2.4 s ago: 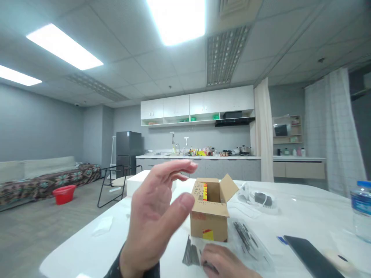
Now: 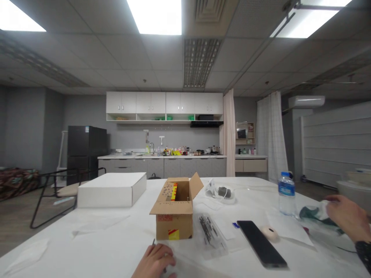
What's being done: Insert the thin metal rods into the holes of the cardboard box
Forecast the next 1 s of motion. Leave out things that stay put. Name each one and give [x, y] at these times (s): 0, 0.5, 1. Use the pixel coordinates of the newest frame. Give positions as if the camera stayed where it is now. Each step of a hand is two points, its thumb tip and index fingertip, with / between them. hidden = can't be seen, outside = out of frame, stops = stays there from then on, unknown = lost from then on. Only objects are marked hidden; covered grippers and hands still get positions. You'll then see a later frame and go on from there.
white paper tissue: [323, 208] [331, 205] [252, 189]
left hand: [171, 277]/[175, 270] outside/[173, 273] [173, 266]/[177, 258]
right hand: [330, 205]/[323, 201] [333, 198]/[329, 198] [260, 191]/[262, 185]

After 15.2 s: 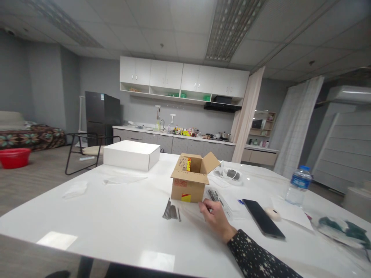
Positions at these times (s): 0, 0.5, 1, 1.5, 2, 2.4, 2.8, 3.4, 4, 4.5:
right hand: [200, 204]/[206, 216] [200, 204]/[206, 216] [197, 208]/[204, 220] [196, 211]/[203, 222] [200, 205]/[207, 217] [216, 174]/[213, 176] [211, 180]/[202, 177] [210, 178]/[202, 173] [207, 182]/[202, 173] [206, 182]/[201, 171]

